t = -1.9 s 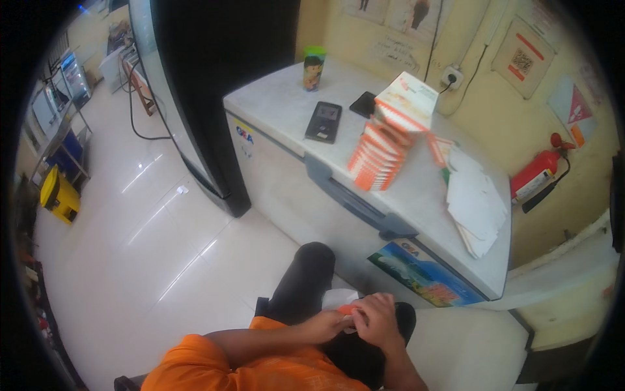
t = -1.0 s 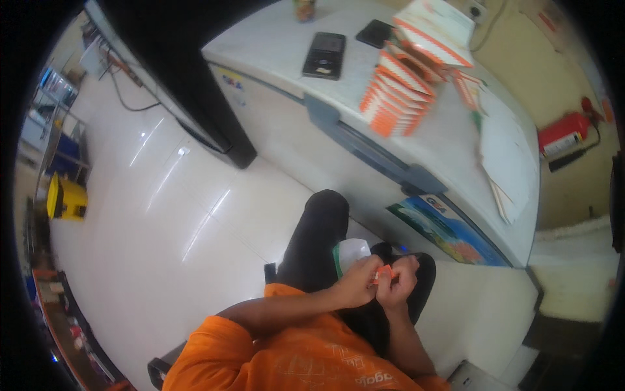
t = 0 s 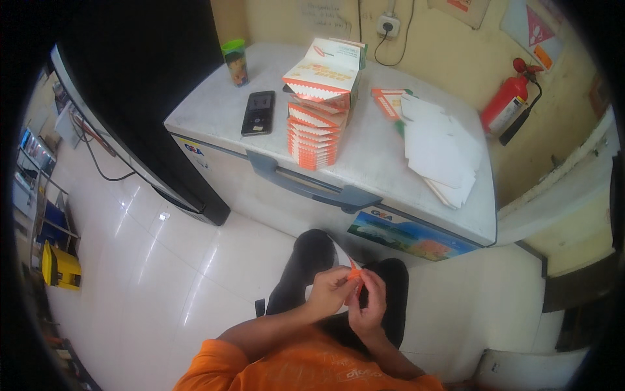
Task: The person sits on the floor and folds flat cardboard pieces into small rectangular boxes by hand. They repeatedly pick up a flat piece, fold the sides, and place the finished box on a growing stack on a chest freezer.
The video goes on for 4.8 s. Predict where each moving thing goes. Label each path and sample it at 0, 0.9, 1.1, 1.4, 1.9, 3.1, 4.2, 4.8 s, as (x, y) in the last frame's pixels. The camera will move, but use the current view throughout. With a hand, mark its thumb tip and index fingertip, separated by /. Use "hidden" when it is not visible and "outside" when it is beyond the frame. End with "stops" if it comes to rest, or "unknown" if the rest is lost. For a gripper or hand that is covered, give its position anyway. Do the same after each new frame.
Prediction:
yellow, green and orange cardboard food box: (346, 276) (334, 283) (331, 274) (340, 275) (344, 284) (360, 275) (359, 283) (365, 294)
left hand: (355, 282)/(360, 277) (345, 281)/(345, 277) (347, 282)/(348, 276) (332, 277)/(338, 282) (343, 289)/(337, 285) (340, 278)/(339, 279) (335, 289)/(346, 288) (344, 298)/(349, 292)
right hand: (353, 291)/(362, 275) (354, 286)/(355, 282) (356, 287)/(359, 281) (356, 287)/(361, 273) (369, 273)/(364, 267) (354, 286)/(361, 280) (351, 295)/(356, 292) (341, 317)/(342, 314)

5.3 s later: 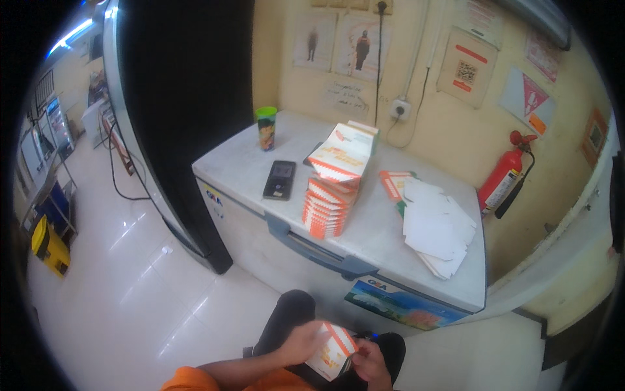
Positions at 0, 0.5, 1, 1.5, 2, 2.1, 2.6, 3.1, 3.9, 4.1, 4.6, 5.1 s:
yellow, green and orange cardboard food box: (332, 352) (333, 334) (345, 346) (346, 360) (342, 350) (348, 340) (352, 342) (350, 343) (399, 317) (392, 207) (350, 161) (351, 166)
yellow, green and orange cardboard food box: (346, 150) (346, 150) (346, 150) (346, 150) (346, 150) (346, 150) (342, 147) (347, 156) (348, 164) (347, 164) hidden hidden
left hand: (326, 335)/(330, 328) (331, 333)/(329, 331) (334, 348)/(336, 340) (326, 347)/(336, 331) (331, 349)/(340, 326) (334, 339)/(347, 310) (345, 154)/(350, 125) (330, 176)/(356, 153) (332, 171)/(340, 159) (332, 177)/(338, 160) (334, 181)/(334, 150) (337, 180)/(342, 162)
right hand: (352, 355)/(352, 347) (358, 342)/(356, 327) (367, 338)/(361, 331) (352, 357)/(347, 342) (343, 355)/(350, 323) (352, 352)/(355, 325) (368, 344)/(358, 334) (366, 344)/(355, 336) (417, 314)/(409, 286) (406, 212)/(409, 197) (359, 153)/(362, 158) (359, 156)/(361, 145)

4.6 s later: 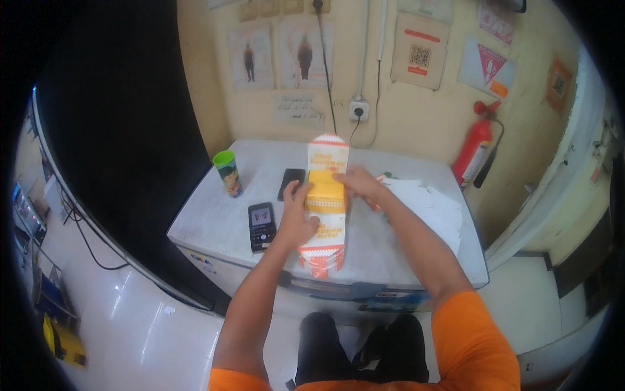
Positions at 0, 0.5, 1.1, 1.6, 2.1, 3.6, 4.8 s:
die-cut cardboard box blank with white back: (424, 211) (424, 211) (424, 211) (424, 211) (416, 214) (380, 351) (387, 356)
left hand: (315, 214)/(307, 182) (318, 212)/(318, 192) (318, 194)/(321, 181) (298, 182)/(300, 170) (328, 241)/(331, 228) (362, 339)/(355, 331) (394, 365)/(395, 358)
right hand: (331, 177)/(335, 178) (332, 178)/(330, 165) (327, 194)/(326, 177) (363, 212)/(366, 185) (407, 250)/(404, 238) (386, 339)/(381, 335) (381, 358)/(390, 350)

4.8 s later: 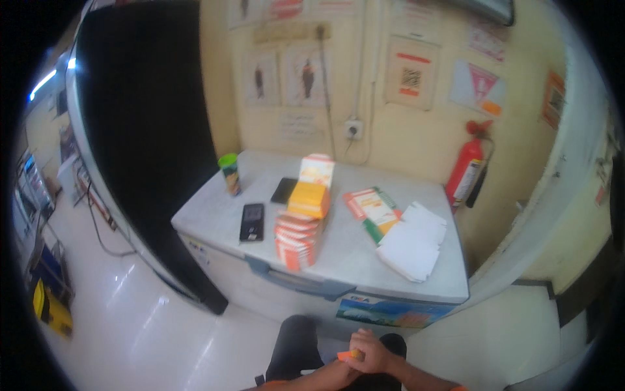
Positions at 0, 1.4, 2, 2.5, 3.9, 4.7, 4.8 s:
die-cut cardboard box blank with white back: (350, 357) (357, 347) (345, 330) (342, 328) (361, 366) (385, 344) (382, 344)
left hand: (361, 371)/(363, 364) (358, 358)/(357, 343) (342, 338)/(345, 333) (335, 344)/(341, 339) (351, 372)/(354, 361) (351, 347)/(358, 327) (349, 348)/(360, 325)
right hand: (345, 359)/(356, 353) (360, 343)/(366, 338) (340, 354)/(350, 334) (344, 349)/(351, 337) (370, 381)/(372, 370) (413, 351)/(413, 348) (403, 354)/(406, 350)

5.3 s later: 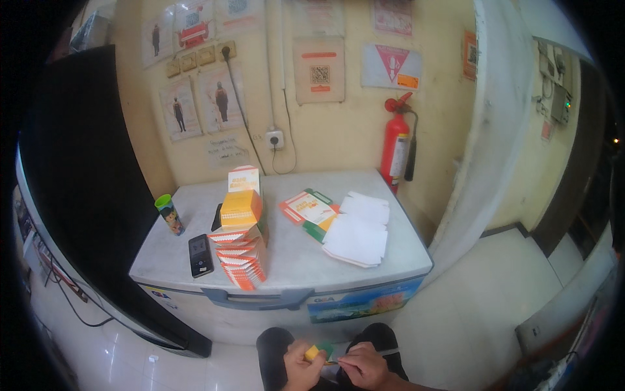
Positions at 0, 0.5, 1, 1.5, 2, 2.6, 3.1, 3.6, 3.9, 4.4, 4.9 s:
die-cut cardboard box blank with white back: (323, 355) (333, 361) (339, 366) (345, 372) (308, 364) (284, 367) (280, 375) (285, 380) (279, 375) (289, 381) (281, 358)
left hand: (324, 353)/(313, 355) (331, 360)/(327, 355) (333, 366)/(337, 362) (346, 389)/(348, 377) (351, 388)/(354, 381) (300, 376)/(303, 367) (296, 379)/(298, 375) (286, 371)/(285, 365) (283, 370)/(280, 363) (291, 372)/(284, 362) (301, 381)/(292, 368)
right hand: (342, 363)/(341, 360) (342, 367)/(342, 362) (342, 364)/(341, 361) (351, 368)/(354, 361) (355, 377)/(355, 377) (323, 389)/(316, 382) (329, 379)/(330, 376) (330, 377)/(330, 374) (327, 382)/(329, 379) (328, 380)/(330, 374) (335, 374)/(334, 364)

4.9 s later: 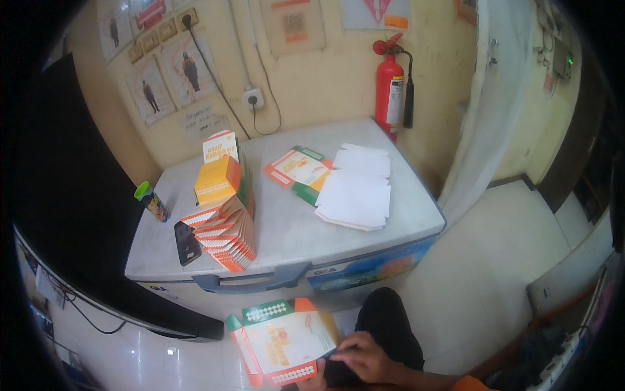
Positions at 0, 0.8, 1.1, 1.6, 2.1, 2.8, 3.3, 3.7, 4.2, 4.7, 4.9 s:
die-cut cardboard box blank with white back: (285, 342) (336, 336) (308, 351) (308, 353) (304, 356) (308, 349) (294, 345) (335, 363) (358, 363) (398, 336) (406, 346)
left hand: (311, 362)/(300, 348) (303, 361)/(288, 346) (324, 372)/(320, 369) (326, 359)/(326, 364) (316, 354)/(322, 353) (319, 360)/(321, 354) (311, 350)/(310, 342) (344, 371)/(345, 365) (300, 344)/(301, 329) (357, 332)/(355, 321) (351, 349)/(351, 340)
right hand: (344, 358)/(341, 347) (349, 347)/(346, 342) (332, 367)/(331, 364) (337, 358)/(333, 357) (326, 357)/(325, 354) (327, 355)/(328, 352) (325, 359)/(316, 351) (339, 361)/(332, 355) (372, 336)/(373, 342) (414, 325)/(426, 332) (426, 332)/(438, 339)

